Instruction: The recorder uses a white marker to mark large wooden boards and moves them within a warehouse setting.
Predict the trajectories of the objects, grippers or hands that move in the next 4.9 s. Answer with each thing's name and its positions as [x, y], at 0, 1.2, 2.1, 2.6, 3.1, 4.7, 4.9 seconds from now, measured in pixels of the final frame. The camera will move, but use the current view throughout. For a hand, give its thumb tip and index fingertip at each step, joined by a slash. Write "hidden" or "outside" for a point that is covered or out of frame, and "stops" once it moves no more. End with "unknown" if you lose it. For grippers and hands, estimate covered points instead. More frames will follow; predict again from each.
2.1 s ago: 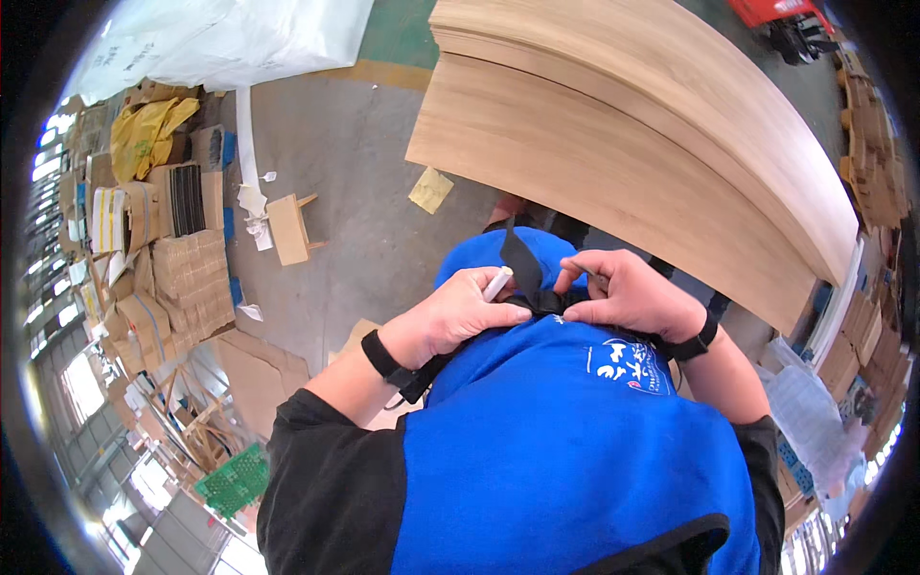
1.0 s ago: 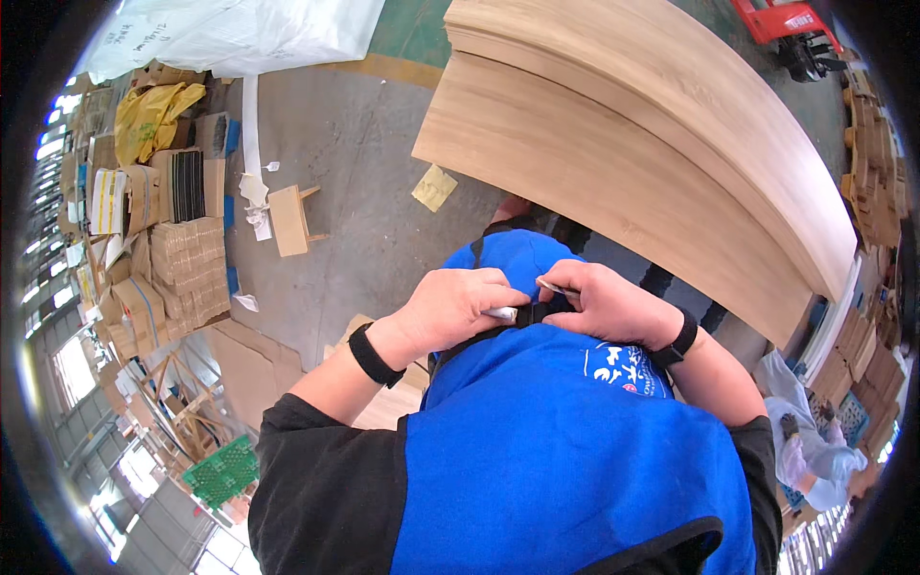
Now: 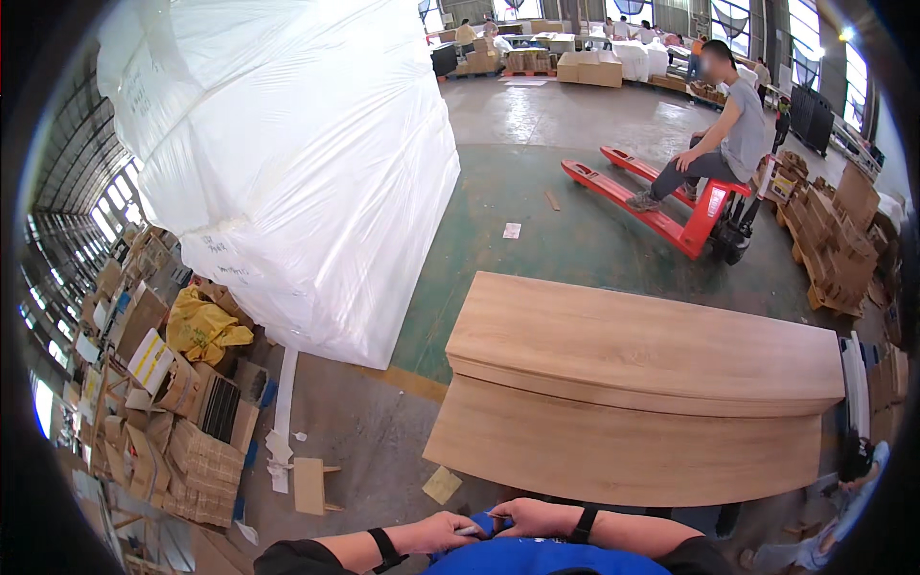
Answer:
white marker: [467, 530] [452, 540] [458, 538] [463, 548] [466, 555] [488, 529] [474, 521]
small metal blade: hidden hidden hidden hidden [519, 523] [532, 498] [535, 496]
left hand: [480, 540]/[484, 537] [459, 544]/[460, 546] [474, 545]/[475, 541] [475, 554]/[476, 547] [486, 556]/[479, 553] [511, 537]/[513, 522] [494, 522]/[499, 519]
right hand: [495, 541]/[491, 528] [475, 554]/[479, 547] [488, 547]/[479, 544] [495, 549]/[484, 548] [512, 534]/[511, 526] [522, 519]/[513, 514] [526, 519]/[517, 510]

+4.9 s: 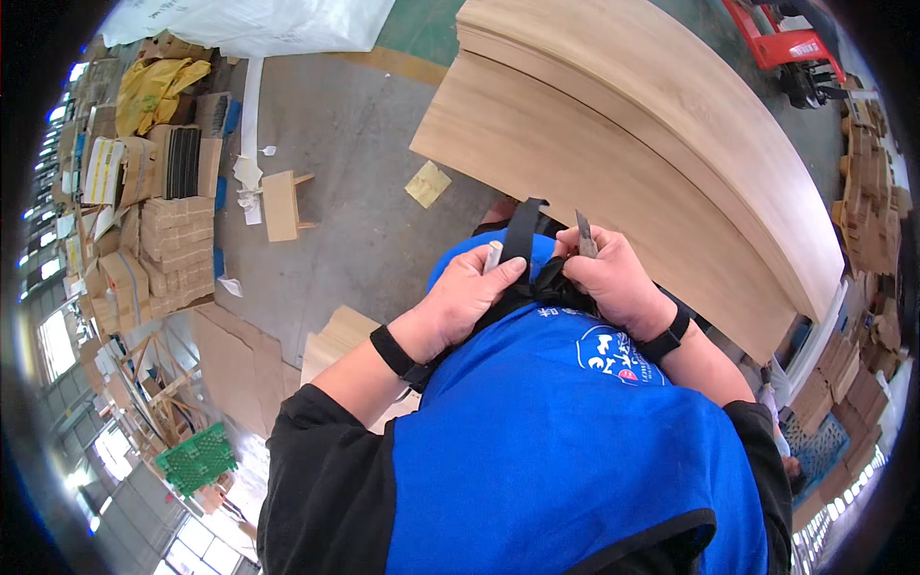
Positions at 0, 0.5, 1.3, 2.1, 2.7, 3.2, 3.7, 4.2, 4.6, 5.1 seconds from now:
white marker: [492, 257] [461, 243] [383, 208] [413, 363] [546, 74] [576, 223] [571, 173] [507, 166] [393, 148] [209, 226]
small metal blade: [585, 236] [578, 240] [545, 280] [609, 245] [585, 360] [476, 383] [392, 324] [413, 344] [314, 351] [295, 305]
left hand: [522, 263]/[526, 258] [489, 240]/[487, 252] [404, 197]/[408, 214] [426, 364]/[431, 368] [561, 89]/[553, 96] [577, 243]/[567, 237] [568, 190]/[559, 178] [510, 183]/[498, 179] [401, 165]/[393, 168] [179, 260]/[170, 273]
right hand: [566, 268]/[556, 250] [562, 267]/[554, 256] [535, 314]/[532, 290] [594, 249]/[594, 252] [586, 353]/[575, 352] [475, 375]/[468, 371] [393, 314]/[386, 308] [412, 337]/[408, 331] [314, 343]/[308, 339] [292, 297]/[288, 293]

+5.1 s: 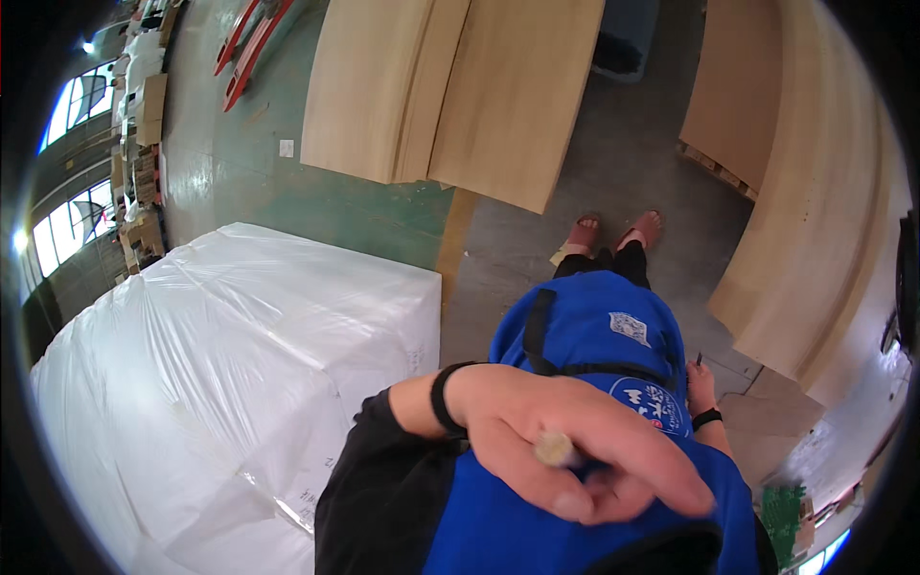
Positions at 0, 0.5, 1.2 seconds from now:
white marker: [556, 450] [478, 542] [607, 542]
small metal blade: [699, 359] [690, 377] [663, 392]
left hand: [582, 520]/[599, 535] outside outside/[603, 562]
right hand: [690, 362]/[685, 366] [682, 377]/[679, 382] [654, 392]/[652, 389]

